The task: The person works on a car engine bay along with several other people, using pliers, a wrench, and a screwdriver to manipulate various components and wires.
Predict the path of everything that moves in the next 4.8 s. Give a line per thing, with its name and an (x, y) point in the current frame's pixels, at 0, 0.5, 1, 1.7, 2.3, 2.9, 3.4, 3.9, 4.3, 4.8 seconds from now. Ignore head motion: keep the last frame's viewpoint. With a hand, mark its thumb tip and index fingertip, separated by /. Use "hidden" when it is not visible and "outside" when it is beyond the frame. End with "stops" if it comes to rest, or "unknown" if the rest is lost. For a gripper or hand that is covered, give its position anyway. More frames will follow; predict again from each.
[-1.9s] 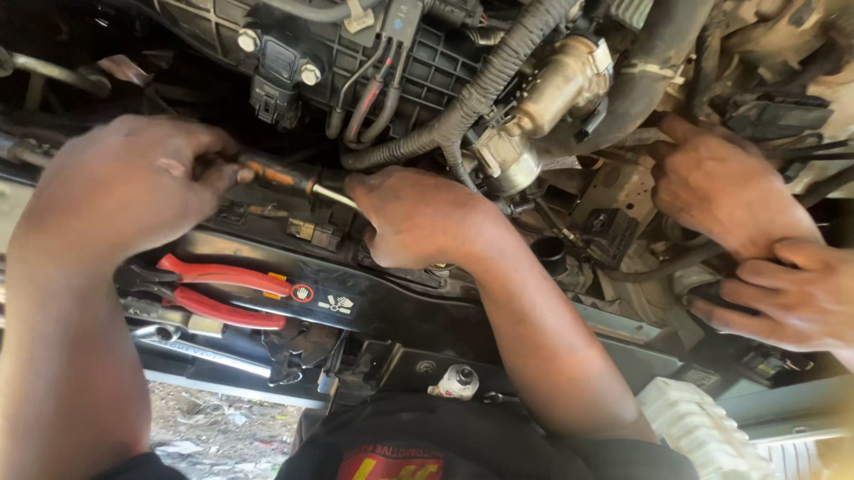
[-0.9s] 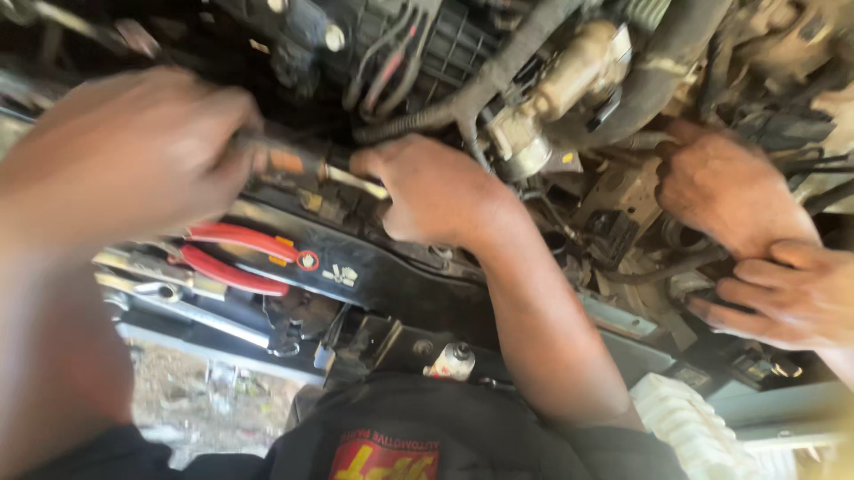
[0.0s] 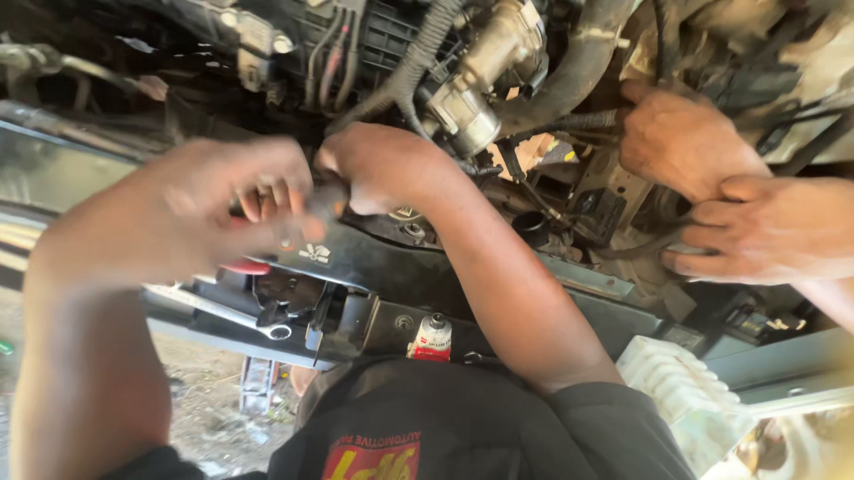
ratchet wrench with black and orange handle: (327, 197) (312, 189) (290, 149) (315, 158) (341, 168) (287, 160) (273, 193) (276, 173) (334, 180) (349, 185)
left hand: (276, 228)/(264, 223) (122, 212)/(126, 203) (253, 388)/(199, 388) (351, 372)/(322, 360) (353, 377)/(342, 364) (358, 385)/(363, 345) (336, 382)/(341, 356) (329, 375)/(338, 348) (328, 369)/(309, 336) (361, 358)/(373, 329)
right hand: (361, 203)/(347, 190) (349, 208)/(330, 184) (353, 164)/(356, 155) (349, 176)/(353, 165) (344, 197)/(348, 182) (335, 181)/(335, 170) (310, 210)/(325, 199) (320, 198)/(331, 186) (337, 213)/(332, 202) (345, 216)/(346, 200)

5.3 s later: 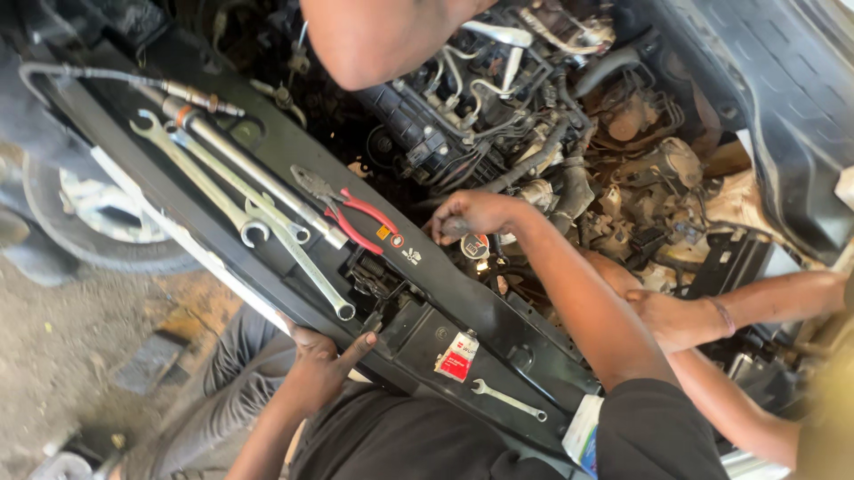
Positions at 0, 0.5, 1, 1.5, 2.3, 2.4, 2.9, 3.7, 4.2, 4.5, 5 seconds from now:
ratchet wrench with black and orange handle: (451, 227) (456, 219) (438, 220) (430, 228) (444, 235) (450, 234) (458, 241) (452, 224) (442, 240) (438, 220) (440, 205)
left hand: (366, 353)/(366, 334) (351, 325)/(344, 297) (477, 474)/(472, 460) outside outside/(525, 475) outside/(520, 470) outside outside outside outside outside
right hand: (440, 237)/(434, 234) (455, 245)/(443, 237) (442, 249)/(438, 238) (445, 258)/(441, 246) (451, 265)/(446, 261) (459, 258)/(448, 253) (480, 253)/(461, 252) (475, 249)/(459, 250) (476, 262)/(472, 266) (467, 248)/(457, 251) (461, 242)/(452, 244)

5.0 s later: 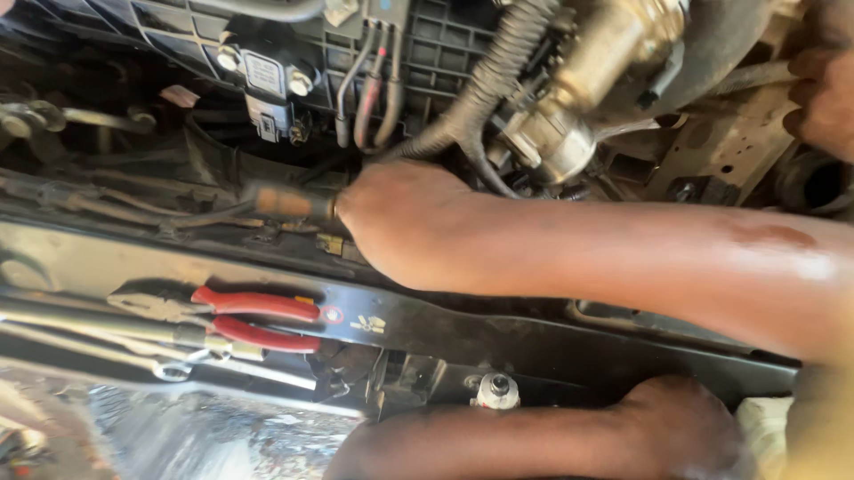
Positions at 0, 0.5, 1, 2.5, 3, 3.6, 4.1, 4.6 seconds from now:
ratchet wrench with black and orange handle: (310, 204) (349, 242) (327, 276) (416, 251) (391, 254) (399, 277) (361, 196) (342, 234)
left hand: (710, 464)/(694, 454) (819, 459)/(812, 448) (819, 456)/(822, 442) (772, 360)/(785, 353) (754, 394)/(762, 383) (775, 430)/(776, 423) (788, 432)/(783, 427) (780, 429)/(780, 427)
right hand: (383, 233)/(382, 233) (395, 263)/(393, 246) (356, 259)/(351, 246) (410, 261)/(411, 253) (421, 248)/(398, 235) (452, 245)/(437, 251) (423, 221)/(424, 217) (411, 249)/(415, 239)

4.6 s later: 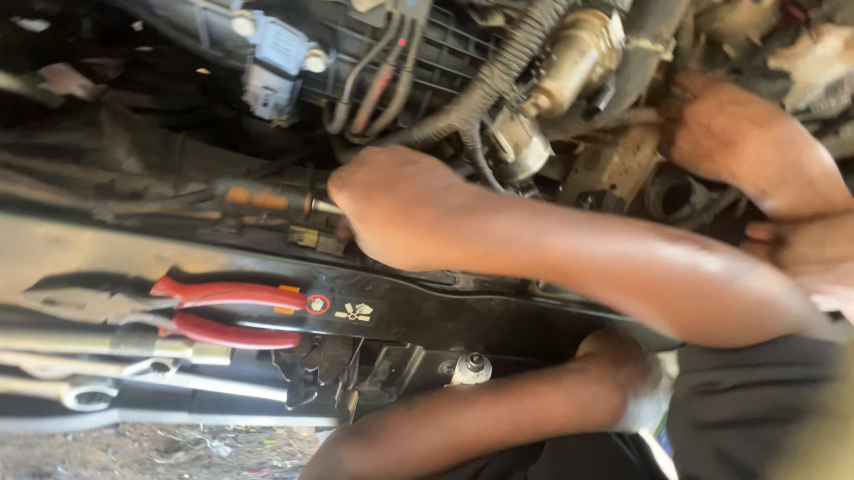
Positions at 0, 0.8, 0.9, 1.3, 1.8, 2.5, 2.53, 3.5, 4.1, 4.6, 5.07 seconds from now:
ratchet wrench with black and orange handle: (287, 201) (287, 197) (312, 230) (390, 270) (348, 259) (356, 235) (330, 218) (303, 215) (342, 245) (353, 269) (379, 275)
right hand: (362, 226)/(365, 217) (362, 205)/(353, 203) (385, 229)/(364, 229) (420, 248)/(394, 243) (397, 238)/(390, 235) (433, 225)/(419, 230) (415, 221)/(405, 224) (382, 221)/(368, 216) (425, 229)/(402, 239) (427, 238)/(387, 245) (414, 247)/(380, 234)

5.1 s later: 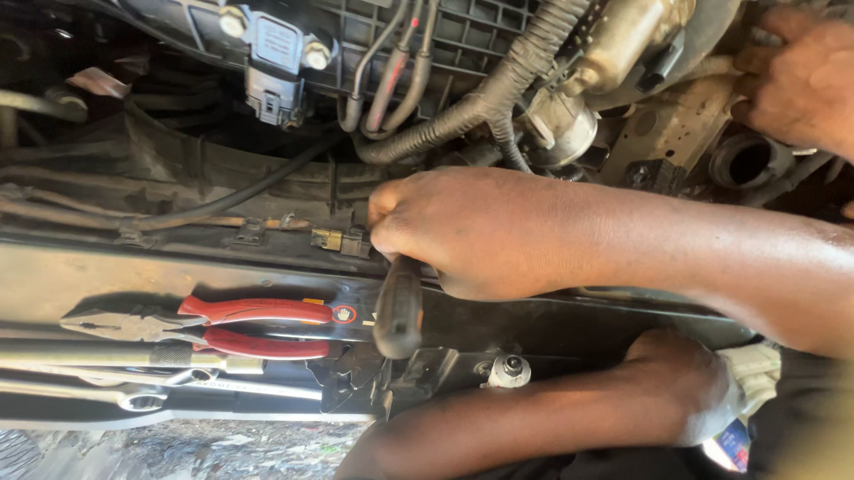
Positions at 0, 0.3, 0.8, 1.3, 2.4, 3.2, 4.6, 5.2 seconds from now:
ratchet wrench with black and orange handle: (400, 296) (400, 291) (308, 210) (310, 240) (303, 215) (378, 273) (368, 185) (345, 184)
left hand: (709, 398)/(697, 395) (700, 404)/(697, 405) (701, 404)/(697, 395) (700, 405)/(693, 400) (704, 403)/(702, 406) (693, 412)/(689, 405) (345, 54)/(304, 81) (408, 157)/(304, 155)
right hand: (435, 264)/(398, 253) (440, 250)/(414, 239) (379, 221)/(376, 218) (395, 228)/(396, 236) (377, 228)/(382, 222) (421, 271)/(413, 250) (392, 206)/(400, 199) (420, 209)/(413, 184)

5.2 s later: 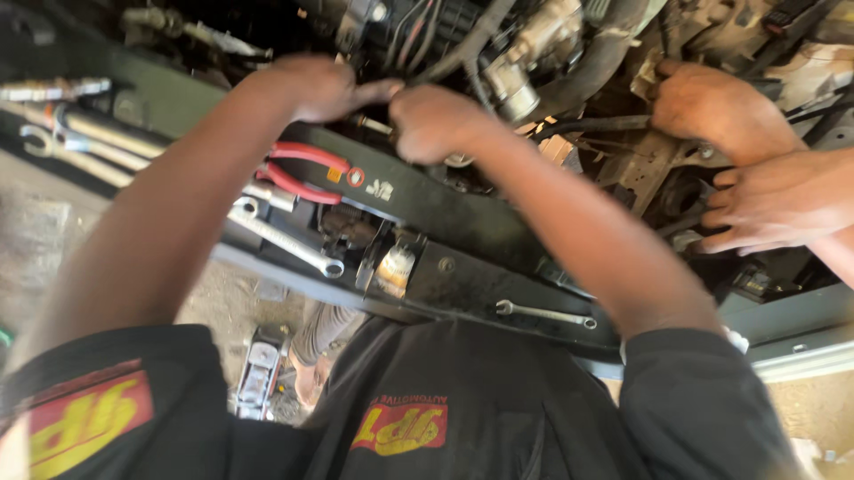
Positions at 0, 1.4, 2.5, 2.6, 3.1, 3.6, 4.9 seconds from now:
ratchet wrench with black and orange handle: (363, 121) (347, 100) (373, 121) (365, 122) (356, 96) (364, 115) (342, 95)
left hand: (401, 93)/(339, 106) (339, 44)/(295, 86) (372, 99)/(337, 114) (362, 81)/(325, 102) (381, 82)/(327, 114) (383, 106)/(354, 107) (329, 68)/(300, 80)
right hand: (414, 143)/(413, 132) (397, 122)/(403, 125) (395, 144)/(396, 139) (397, 136)/(392, 136) (396, 131)/(383, 126) (414, 131)/(397, 119) (391, 128)/(406, 128)

